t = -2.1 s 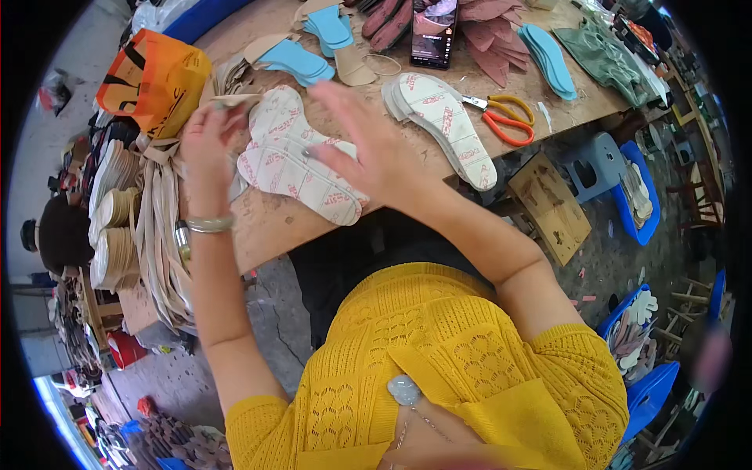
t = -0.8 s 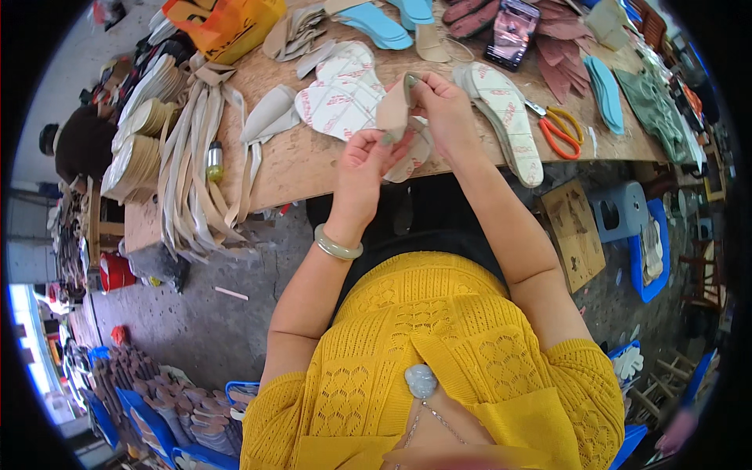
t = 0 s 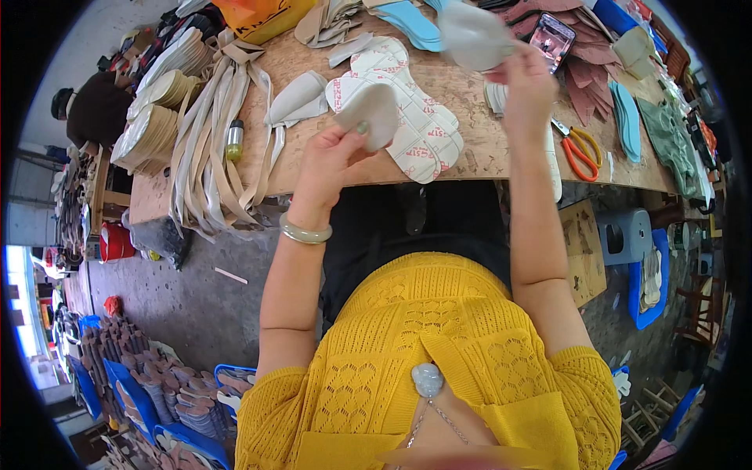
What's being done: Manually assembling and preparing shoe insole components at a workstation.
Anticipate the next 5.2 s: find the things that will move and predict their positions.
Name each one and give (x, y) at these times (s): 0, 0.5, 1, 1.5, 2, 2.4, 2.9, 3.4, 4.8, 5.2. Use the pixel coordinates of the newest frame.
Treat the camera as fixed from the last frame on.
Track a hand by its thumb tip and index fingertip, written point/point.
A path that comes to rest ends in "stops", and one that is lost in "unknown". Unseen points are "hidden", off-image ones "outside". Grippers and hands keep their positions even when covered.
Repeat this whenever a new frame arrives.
beige leather toe piece: (476, 36) (470, 101) (470, 120) (486, 167) (485, 162) (506, 152) (495, 148) (491, 145) (500, 161) (489, 154)
beige leather toe piece: (368, 114) (268, 78) (307, 76) stops
left hand: (364, 130)/(375, 124) (266, 81)/(272, 71) (380, 95)/(373, 69) (468, 162)/(478, 145) (471, 157)/(474, 136) (489, 180)/(487, 150) (471, 146)/(472, 129) (472, 160)/(487, 136) (480, 181)/(491, 148) (471, 157)/(477, 138)
right hand: (509, 49)/(501, 42) (506, 112)/(496, 103) (507, 129)/(499, 120) (491, 158)/(490, 139) (496, 155)/(501, 148) (528, 143)/(528, 140) (515, 154)/(529, 144) (492, 166)/(487, 155) (494, 173)/(489, 168) (495, 165)/(490, 163)

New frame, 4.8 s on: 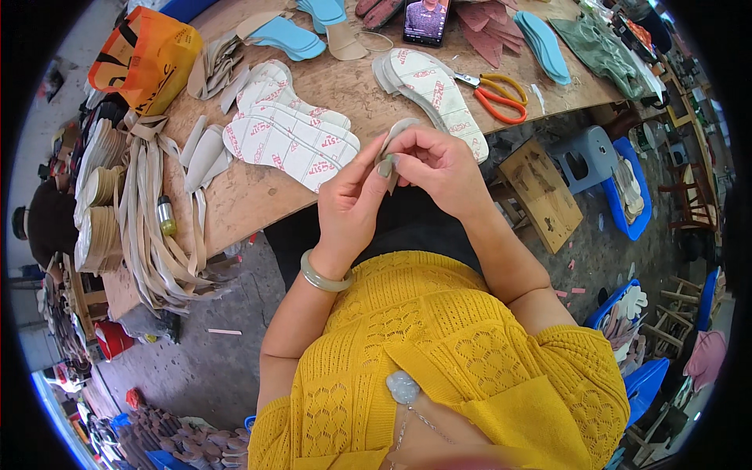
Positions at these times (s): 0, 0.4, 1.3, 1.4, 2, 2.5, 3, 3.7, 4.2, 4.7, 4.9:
beige leather toe piece: (396, 143) (384, 141) (398, 136) (393, 142) (392, 128) (391, 132) (372, 144) (375, 144) (382, 143) stops
left hand: (383, 172)/(382, 135) (365, 152)/(369, 129) (385, 167)/(384, 130) (380, 164)/(384, 137) (375, 155)/(378, 131) (375, 156)/(375, 132) (358, 142)/(366, 125) (372, 160)/(372, 121) (370, 164)/(376, 124) (377, 165)/(377, 140) (372, 165)/(372, 140)
right hand: (393, 159)/(387, 156) (393, 150)/(388, 149) (396, 155)/(390, 148) (394, 157)/(387, 152) (398, 140)/(390, 135) (392, 146)/(391, 143) (399, 151)/(397, 152) (381, 152)/(372, 143) (385, 156)/(377, 148) (396, 141)/(387, 141) (393, 143)/(383, 139)

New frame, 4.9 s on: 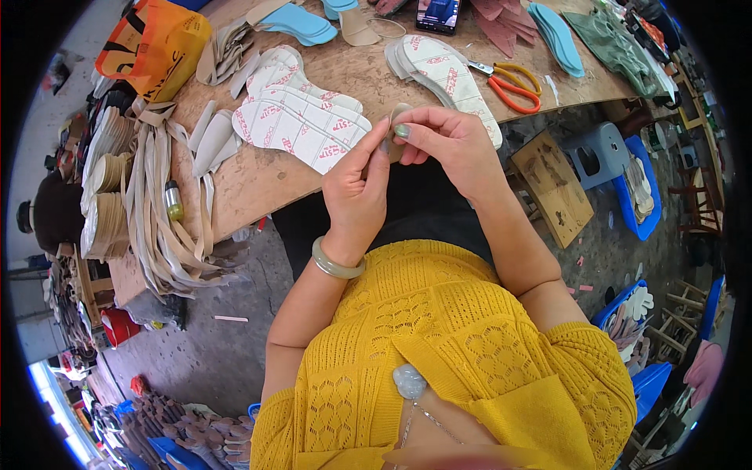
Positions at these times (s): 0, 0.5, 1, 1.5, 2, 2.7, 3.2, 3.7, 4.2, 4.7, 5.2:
beige leather toe piece: (397, 132) (397, 127) (404, 125) (403, 127) (400, 134) (415, 117) (395, 128) (389, 121) (391, 126) (397, 137) (393, 140)
left hand: (384, 150)/(385, 125) (384, 155)/(389, 126) (388, 156)/(393, 128) (387, 159)/(393, 129) (387, 150)/(389, 124) (365, 132)/(384, 111) (374, 134)/(373, 112) (383, 144)/(380, 119) (384, 146)/(383, 122) (385, 140)/(387, 123) (381, 144)/(384, 129)
right hand: (406, 128)/(395, 124) (406, 130)/(395, 131) (411, 133)/(398, 133) (410, 136)/(399, 134) (409, 136)/(401, 133) (429, 111)/(431, 91) (414, 121)/(419, 107) (398, 134)/(398, 124) (398, 133)/(399, 127) (401, 132)/(402, 125) (405, 127)/(394, 129)

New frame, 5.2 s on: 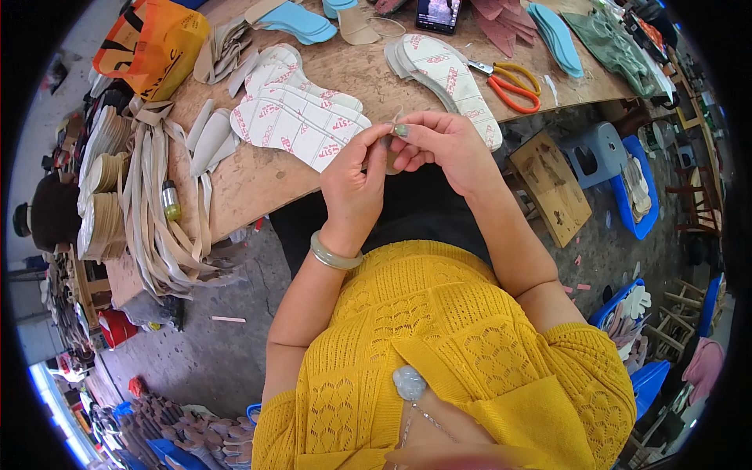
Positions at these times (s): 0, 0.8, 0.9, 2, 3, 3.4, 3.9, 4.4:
beige leather toe piece: (394, 139) (395, 144) (395, 144) (402, 126) (404, 125) (399, 117) (412, 113) (416, 114)
left hand: (382, 143)/(385, 127) (381, 146)/(388, 133) (382, 146)/(389, 133) (390, 148)/(391, 141) (388, 144)/(390, 135) (391, 142)/(393, 129) (402, 140)/(403, 126) (393, 129)/(401, 126)
right hand: (406, 126)/(395, 128) (408, 129)/(397, 133) (409, 129)/(398, 133) (401, 134)/(398, 144) (409, 142)/(403, 140) (408, 145)/(394, 133) (418, 135)/(404, 133) (422, 137)/(411, 131)

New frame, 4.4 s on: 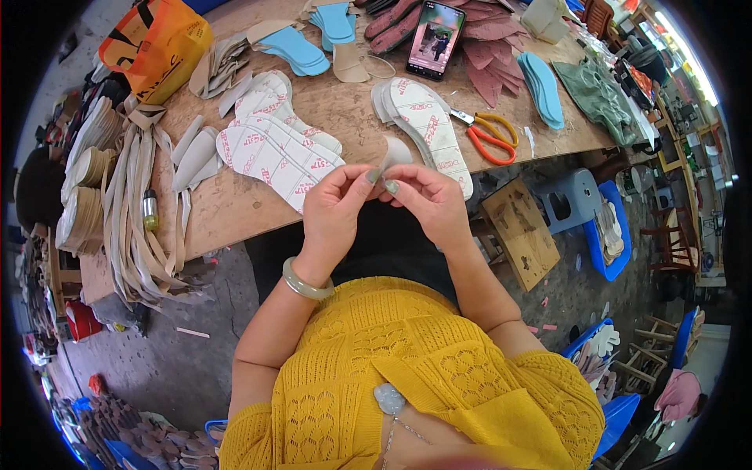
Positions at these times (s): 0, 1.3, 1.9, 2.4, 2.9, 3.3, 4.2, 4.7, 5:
beige leather toe piece: (392, 161) (371, 174) (371, 195) (375, 193) (377, 193) (362, 200) (344, 211) (382, 206) (371, 204)
left hand: (368, 174)/(377, 172) (354, 168)/(361, 164) (370, 214)/(361, 174) outside outside/(364, 446) (373, 218)/(374, 189) (319, 188)/(329, 174) (360, 200)/(374, 187) (269, 226)/(331, 180)
right hand: (395, 184)/(385, 177) (410, 177)/(400, 177) (398, 207)/(388, 209) (399, 204)/(386, 210) (400, 205)/(387, 212) (382, 214)/(373, 213) (393, 227)/(398, 243) (401, 210)/(387, 193) (386, 184)/(376, 171)

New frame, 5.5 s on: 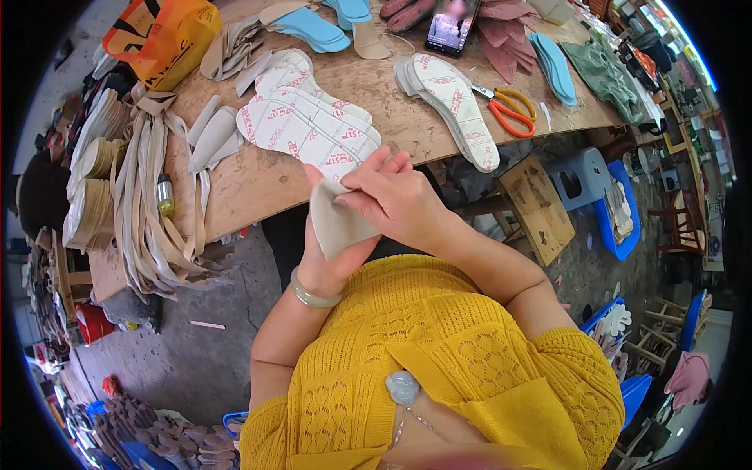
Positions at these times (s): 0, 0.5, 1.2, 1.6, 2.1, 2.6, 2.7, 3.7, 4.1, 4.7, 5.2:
beige leather toe piece: (341, 217) (339, 214) (262, 215) (286, 224) (300, 231) (314, 230) (313, 228) (373, 191) (407, 140) (389, 138) (382, 134)
blue insole with white printed backing: (300, 139) (300, 139) (300, 139) (300, 139) (297, 140) (295, 135) (287, 136) (384, 163) (483, 125) (446, 118) (428, 160)
left hand: (305, 161)/(388, 148) (317, 202)/(342, 187) (232, 214)/(251, 188) (257, 217)/(279, 195) (274, 222)/(297, 200) (290, 221)/(314, 203) (290, 218)/(313, 199) (345, 181)/(361, 168) (383, 130)/(405, 117) (354, 122)/(388, 102) (366, 112)/(390, 87)
right hand: (349, 197)/(351, 187) (343, 194)/(344, 178) (325, 192)/(303, 162) (331, 185)/(310, 166) (337, 185)/(322, 171) (340, 187)/(316, 170) (340, 185)/(313, 167) (408, 222)/(406, 153) (472, 180)/(467, 96) (447, 147)/(443, 84) (428, 204)/(445, 156)

